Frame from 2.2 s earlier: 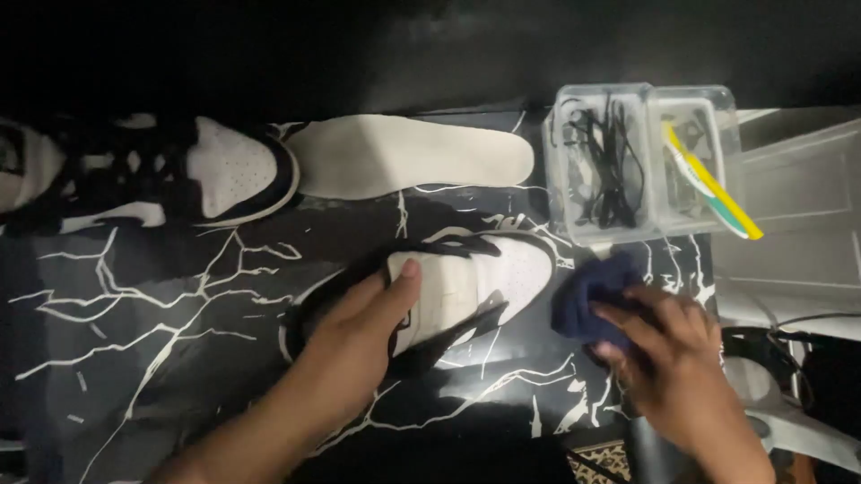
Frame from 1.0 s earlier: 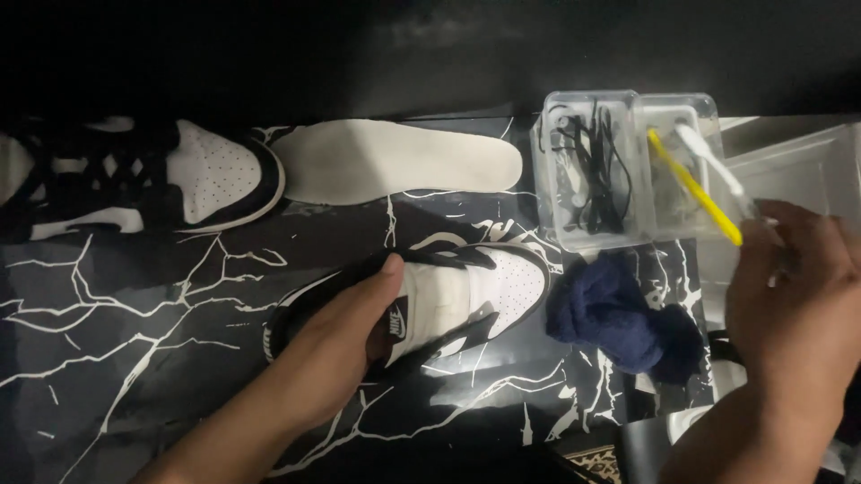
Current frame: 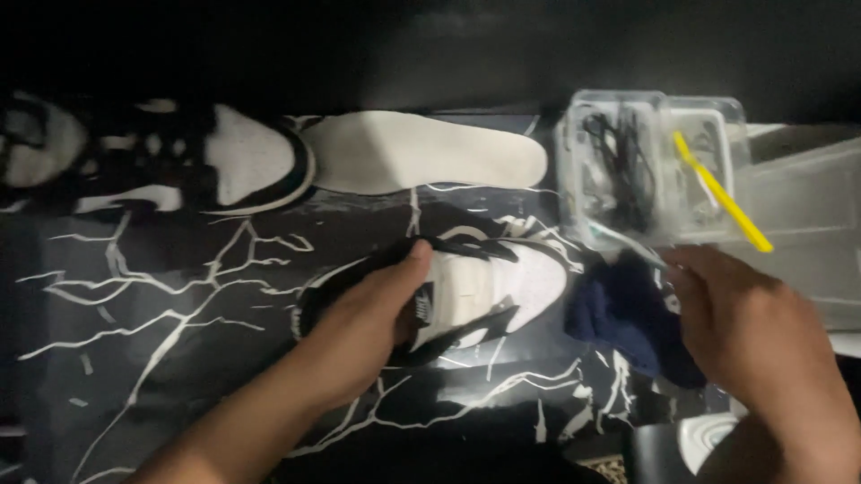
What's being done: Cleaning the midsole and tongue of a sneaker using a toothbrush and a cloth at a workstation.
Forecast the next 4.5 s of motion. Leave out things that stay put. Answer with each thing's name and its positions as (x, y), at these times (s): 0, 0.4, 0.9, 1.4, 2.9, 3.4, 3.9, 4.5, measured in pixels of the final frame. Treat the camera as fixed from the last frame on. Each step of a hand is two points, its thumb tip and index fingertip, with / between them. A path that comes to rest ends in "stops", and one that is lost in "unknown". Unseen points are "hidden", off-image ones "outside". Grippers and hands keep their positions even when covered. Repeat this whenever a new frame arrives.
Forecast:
white and green toothbrush: (643, 251) (586, 295) (509, 314) (481, 330) (545, 316) (549, 299) (531, 301) (540, 287)
left hand: (420, 246)/(453, 261) (420, 261)/(443, 259) (423, 304)/(454, 266) (405, 306)/(439, 255) (444, 283)/(471, 280) (451, 282)/(472, 275) (452, 278)/(474, 261) (454, 280)/(481, 266)
right hand: (680, 281)/(673, 258) (605, 324)/(579, 313) (525, 344)/(523, 345) (494, 356)/(494, 352) (563, 339)/(571, 345) (564, 324)/(574, 331) (538, 324)/(554, 339) (541, 312)/(559, 328)

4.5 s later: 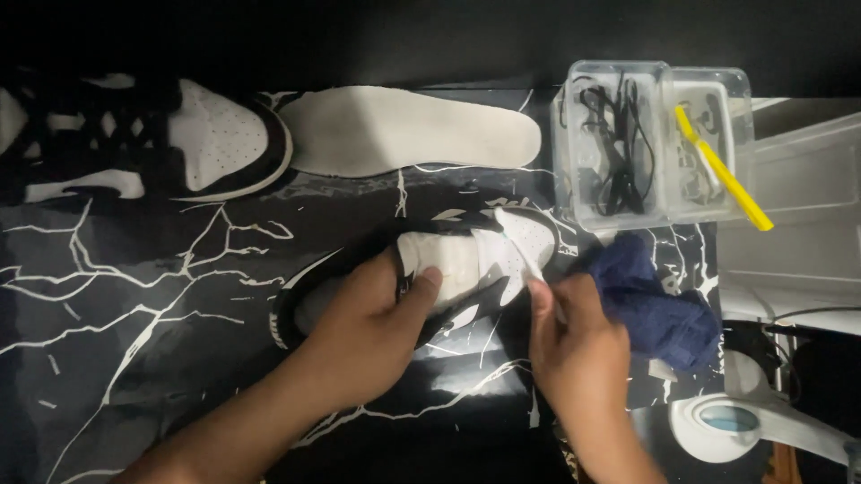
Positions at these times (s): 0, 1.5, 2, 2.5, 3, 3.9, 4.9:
white and green toothbrush: (533, 269) (562, 308) (547, 319) (521, 321) (541, 328) (521, 296) (522, 290)
left hand: (440, 264)/(470, 248) (440, 278)/(473, 268) (440, 277)/(465, 272) (439, 278)/(465, 247) (436, 277)/(467, 246) (438, 271)/(461, 247) (436, 272)/(461, 252)
right hand: (534, 296)/(553, 311) (584, 331)/(586, 335) (559, 342)/(568, 354) (526, 346)/(528, 360) (552, 353)/(554, 360) (522, 317)/(539, 337) (520, 312)/(540, 327)

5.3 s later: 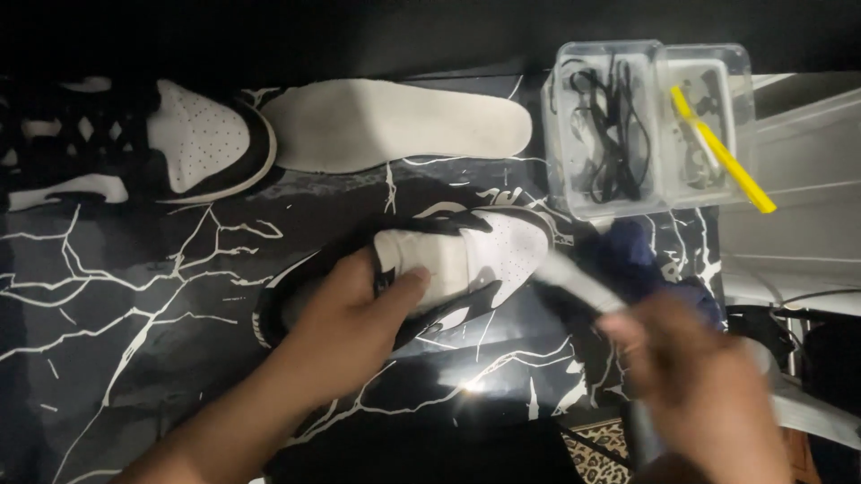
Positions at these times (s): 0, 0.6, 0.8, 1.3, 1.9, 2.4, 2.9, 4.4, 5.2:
white and green toothbrush: (599, 297) (737, 197) (723, 196) (736, 183) (623, 196) (641, 181) (512, 300) (488, 314) (506, 284)
left hand: (423, 269)/(445, 258) (396, 248)/(423, 255) (394, 250)/(411, 247) (391, 248)/(414, 251) (390, 247)/(411, 245) (378, 230)/(419, 242) (401, 256)/(434, 262) (413, 250)/(457, 295) (419, 265)/(454, 286)
right hand: (618, 341)/(627, 328) (750, 226)/(760, 218) (735, 217)/(732, 220) (760, 207)/(763, 209) (649, 215)/(651, 203) (675, 212)/(676, 225) (520, 332)/(527, 326) (495, 340)/(503, 322) (511, 309)/(522, 298)

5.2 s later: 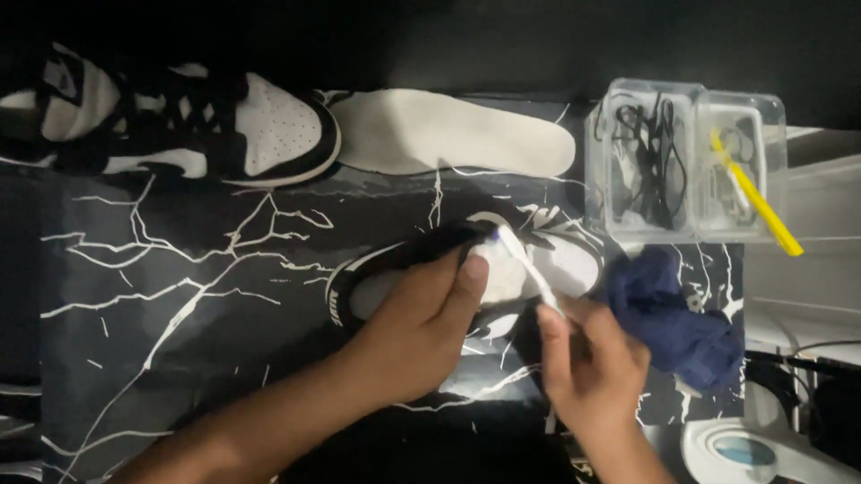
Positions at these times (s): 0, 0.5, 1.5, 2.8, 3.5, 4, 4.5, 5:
white and green toothbrush: (545, 292) (530, 319) (522, 309) (521, 307) (548, 285) (568, 297) (561, 309) (579, 326)
left hand: (482, 258)/(502, 285) (476, 250)/(515, 254) (474, 249)/(521, 253) (471, 240)/(529, 253) (476, 237)/(534, 251) (472, 235)/(529, 248) (475, 235)/(512, 271) (527, 305)/(521, 238)
right hand: (548, 315)/(559, 307) (529, 338)/(541, 319) (532, 335)/(517, 331) (525, 307)/(538, 295) (573, 262)/(560, 279) (580, 292)/(576, 303) (578, 308)/(575, 312) (562, 330)/(597, 312)

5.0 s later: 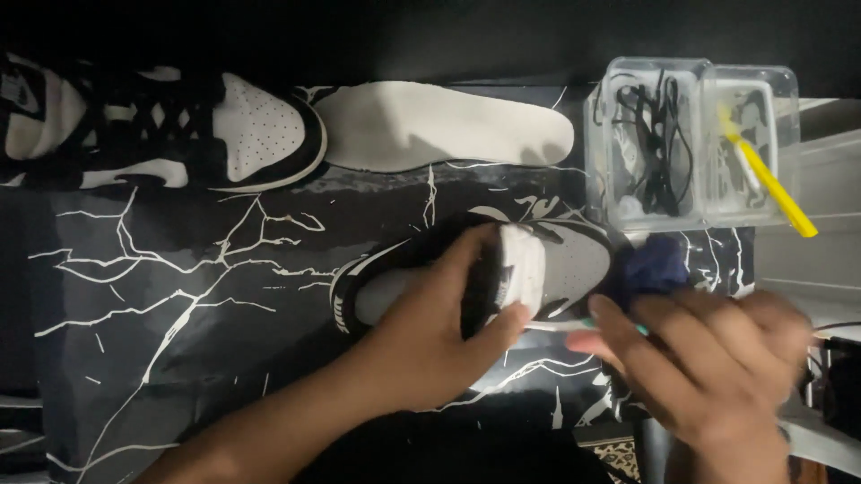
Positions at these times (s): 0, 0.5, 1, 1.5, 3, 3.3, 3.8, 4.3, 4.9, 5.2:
unlaced black and white sneaker: (476, 280) (481, 277) (484, 284) (483, 284) (484, 287) (484, 284) (493, 291) stops
white and green toothbrush: (579, 324) (564, 296) (547, 308) (532, 323) (591, 306) (600, 286) (579, 316) (598, 302) (774, 218) (785, 213)
left hand: (521, 308)/(514, 236) (492, 279)/(500, 220) (500, 262)/(514, 249) (497, 271)/(514, 287) (488, 251)/(525, 239) (488, 259)/(518, 238) (501, 265)/(537, 251) (504, 265)/(540, 249) (513, 277)/(532, 254) (512, 275)/(532, 252)
right hand: (561, 329)/(597, 310) (587, 312)/(581, 318) (562, 332)/(548, 322) (545, 346)/(544, 371) (615, 312)/(622, 298) (620, 280)/(620, 282) (604, 310)/(609, 318) (613, 295)/(614, 311) (787, 233)/(801, 235) (816, 233)/(827, 236)

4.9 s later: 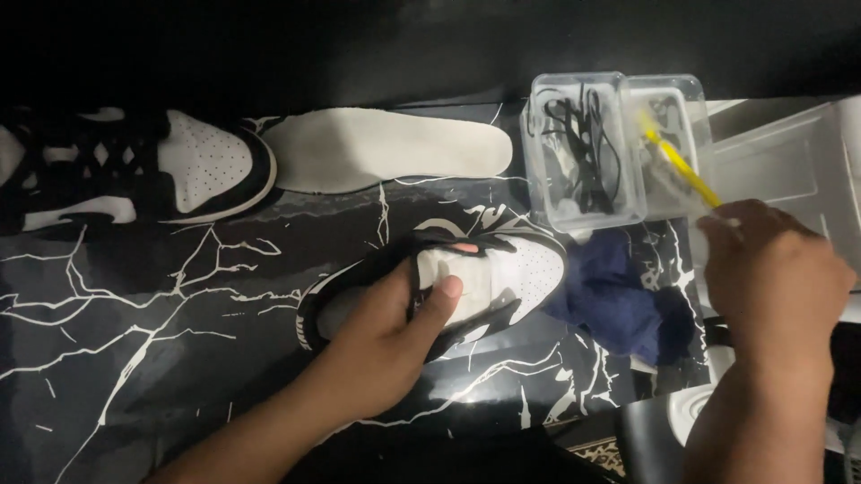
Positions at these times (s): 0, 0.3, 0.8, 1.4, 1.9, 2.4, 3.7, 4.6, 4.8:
unlaced black and white sneaker: (439, 293) (434, 293) (441, 295) (438, 292) (432, 292) (426, 291) (423, 294) (412, 293) (411, 294)
white and green toothbrush: (700, 207) (707, 202) (599, 124) (620, 222) (604, 280) (507, 297) (515, 308) (475, 307) (483, 300)
left hand: (451, 277)/(475, 256) (450, 276)/(474, 255) (452, 279)/(477, 258) (451, 277)/(479, 255) (422, 250)/(479, 250) (418, 256)/(475, 250) (411, 249)/(482, 250) stops
right hand: (712, 219)/(724, 221) (734, 218)/(744, 220) (621, 132)/(631, 139) (652, 231)/(668, 243) (638, 299)/(623, 299) (528, 315)/(512, 318) (543, 321)/(531, 319) (473, 312)/(492, 288) (498, 284)/(489, 304)

